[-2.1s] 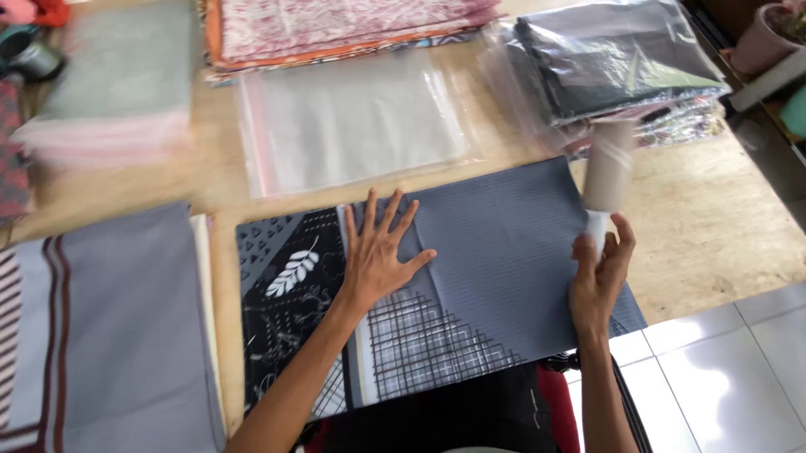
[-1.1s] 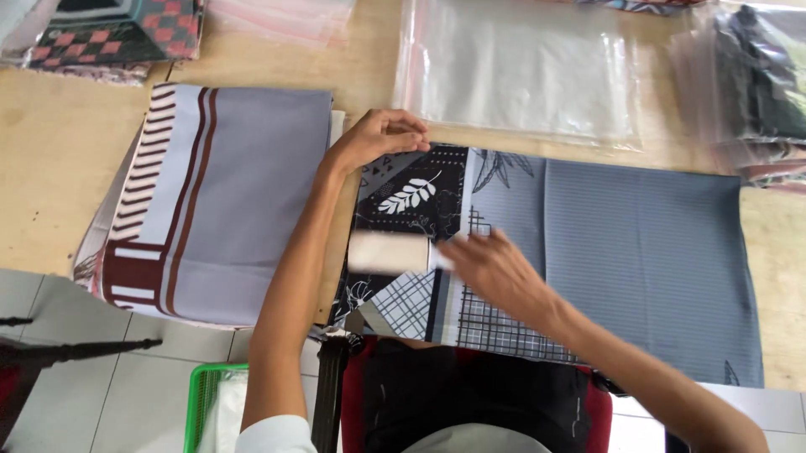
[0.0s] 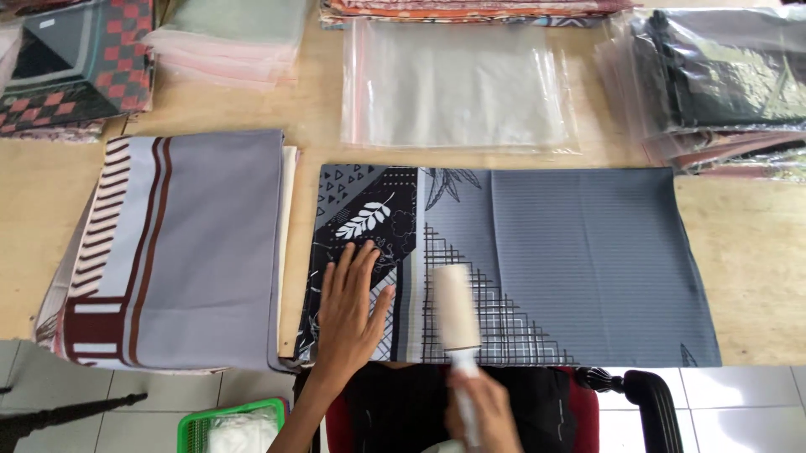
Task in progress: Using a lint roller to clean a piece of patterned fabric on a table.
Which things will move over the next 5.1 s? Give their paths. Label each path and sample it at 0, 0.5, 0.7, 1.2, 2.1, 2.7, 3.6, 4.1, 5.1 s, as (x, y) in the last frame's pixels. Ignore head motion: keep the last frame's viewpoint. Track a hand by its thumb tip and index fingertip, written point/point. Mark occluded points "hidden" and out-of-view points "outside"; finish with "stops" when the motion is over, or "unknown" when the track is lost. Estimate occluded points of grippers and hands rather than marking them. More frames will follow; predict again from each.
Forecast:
white-handled lint roller: (460, 337) (449, 348) (538, 339) (597, 340) (547, 209) (580, 213) (652, 198) (571, 221) (662, 213)
left hand: (389, 287)/(379, 251) (397, 296)/(375, 246) (398, 296)/(375, 245) (396, 295)/(374, 245) (480, 215)/(471, 168) stops
right hand: (460, 376)/(451, 384) (458, 386)/(453, 382) (529, 383)/(528, 389) (598, 378)/(588, 394) (553, 242)/(565, 228) (590, 246)/(603, 233) (647, 234)/(667, 225) (579, 256)/(591, 239) (652, 248)/(672, 241)

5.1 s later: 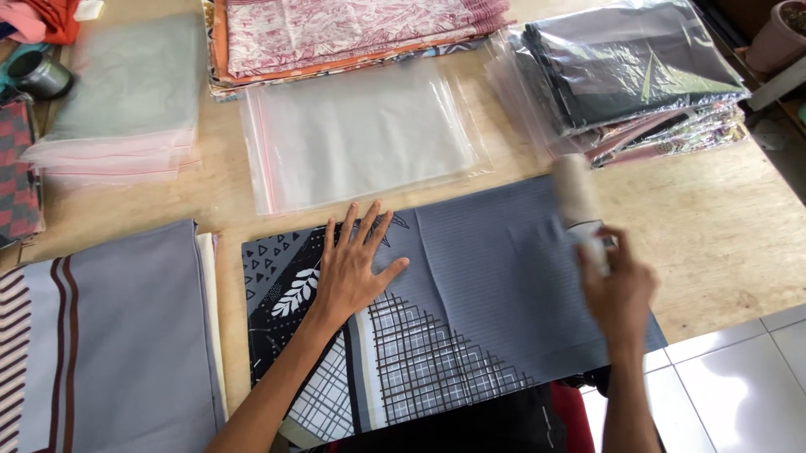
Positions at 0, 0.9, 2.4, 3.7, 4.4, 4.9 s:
white-handled lint roller: (581, 214) (469, 265) (480, 241) (551, 213) (558, 217) (580, 213)
left hand: (410, 260)/(392, 212) (408, 261)/(390, 208) (435, 235)/(427, 203) (442, 246)/(427, 204) (441, 243)/(427, 204) (433, 240)/(428, 204)
right hand: (581, 248)/(596, 238) (486, 300)/(493, 285) (491, 278)/(498, 259) (548, 248)/(562, 232) (559, 253)/(572, 239) (582, 244)/(594, 230)

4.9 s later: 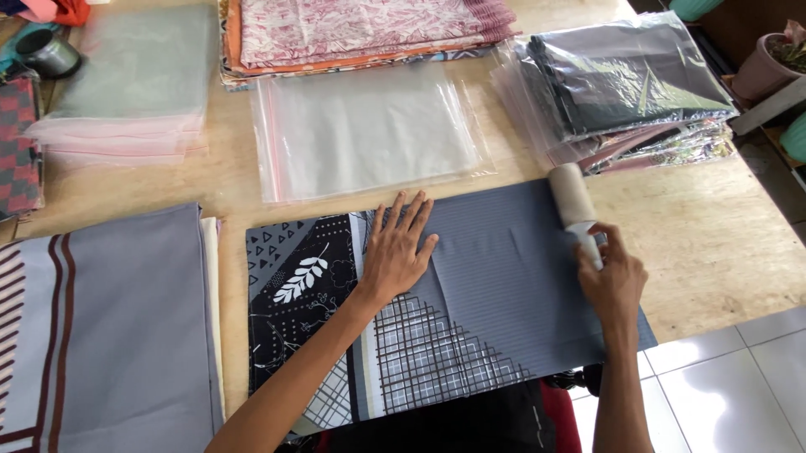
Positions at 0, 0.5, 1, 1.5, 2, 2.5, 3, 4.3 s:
white-handled lint roller: (578, 216) (507, 234) (509, 248) (571, 225) (501, 229) (551, 212) (577, 207) (550, 273)
left hand: (436, 236)/(433, 201) (438, 237)/(432, 201) (429, 230)/(427, 196) (428, 231)/(427, 196) (425, 231)/(428, 199) (426, 231)/(428, 200) (426, 230)/(428, 200) (437, 317)/(423, 267)
right hand: (579, 246)/(591, 233) (518, 267)/(524, 246) (513, 286)/(525, 266) (570, 259)/(581, 247) (512, 261)/(520, 241) (551, 249)/(563, 231) (576, 241)/(588, 228) (555, 311)/(564, 293)

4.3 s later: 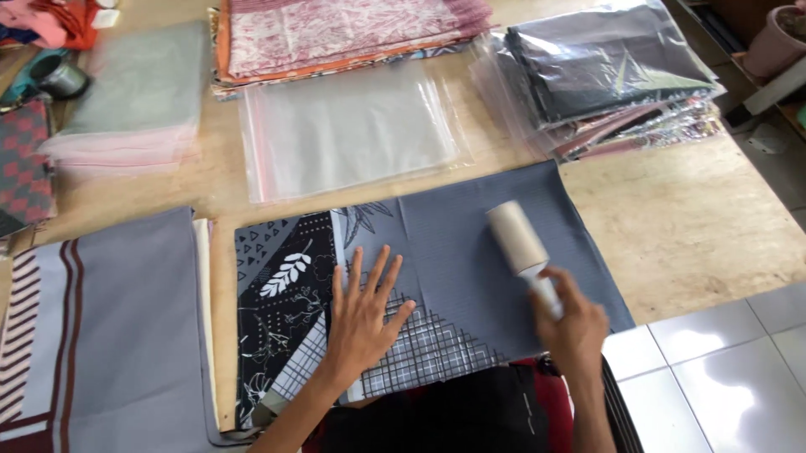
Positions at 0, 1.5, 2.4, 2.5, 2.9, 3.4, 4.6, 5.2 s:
white-handled lint roller: (528, 258) (541, 314) (623, 304) (599, 307) (603, 286) (309, 311) (304, 250) (330, 364)
left hand: (414, 303)/(399, 255) (428, 325)/(405, 283) (430, 322)/(407, 279) (430, 322)/(407, 279) (422, 336)/(413, 298) (319, 367)/(289, 343) (313, 205)/(315, 214) (299, 230)/(302, 220)
right hand: (534, 295)/(542, 276) (548, 364)/(547, 336) (614, 338)/(625, 322) (595, 344)/(602, 324) (597, 325)/(619, 301) (346, 329)/(340, 302) (335, 251)/(323, 238) (368, 363)/(357, 353)

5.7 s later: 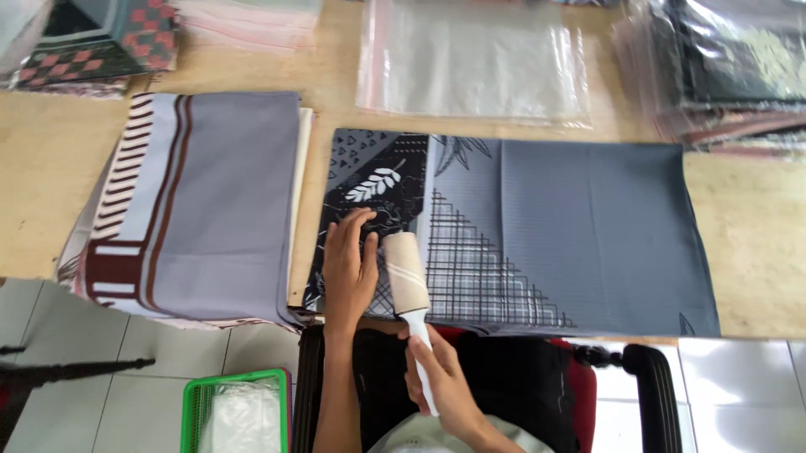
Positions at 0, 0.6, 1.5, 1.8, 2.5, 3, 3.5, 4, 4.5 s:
white-handled lint roller: (412, 305) (629, 313) (506, 274) (620, 283) (694, 313) (718, 306) (526, 207) (648, 181) (686, 192)
left hand: (371, 234)/(376, 217) (396, 241)/(382, 216) (407, 249)/(385, 208) (406, 251)/(381, 209) (409, 254)/(383, 207) (409, 259)/(378, 209) (484, 179)/(487, 135) (476, 180)/(478, 140) (475, 178)/(476, 133)
right hand: (412, 335)/(397, 340) (622, 348)/(601, 358) (518, 322)/(522, 311) (608, 328)/(621, 324) (677, 356)/(667, 342) (694, 365)/(678, 345) (541, 258)/(539, 227) (642, 232)/(649, 208) (677, 241)/(691, 215)

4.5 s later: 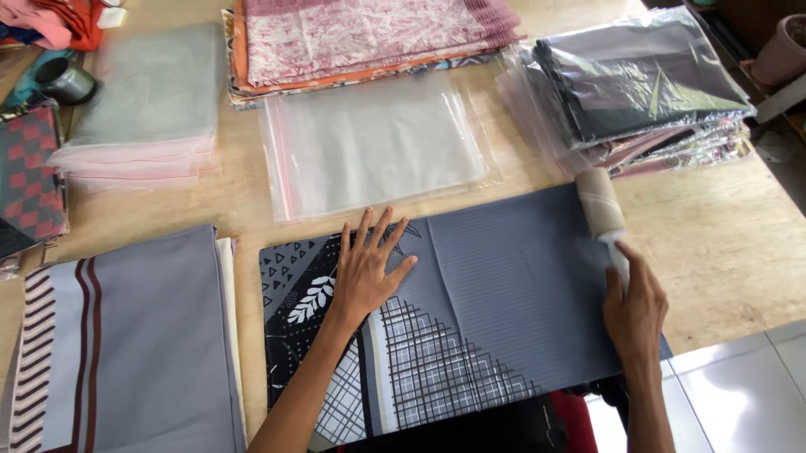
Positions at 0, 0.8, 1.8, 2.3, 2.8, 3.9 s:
white-handled lint roller: (607, 224) (651, 250) (339, 338) (395, 374) (366, 405) (626, 345)
left hand: (416, 259)/(405, 216) (417, 259)/(404, 214) (322, 246)/(323, 218) (317, 250)/(320, 241) (299, 362)/(304, 333) (390, 356)/(348, 319)
right hand: (614, 270)/(618, 244) (636, 298)/(668, 273) (367, 343)/(369, 331) (422, 414)/(416, 388) (377, 444)/outside (626, 404)/(628, 416)

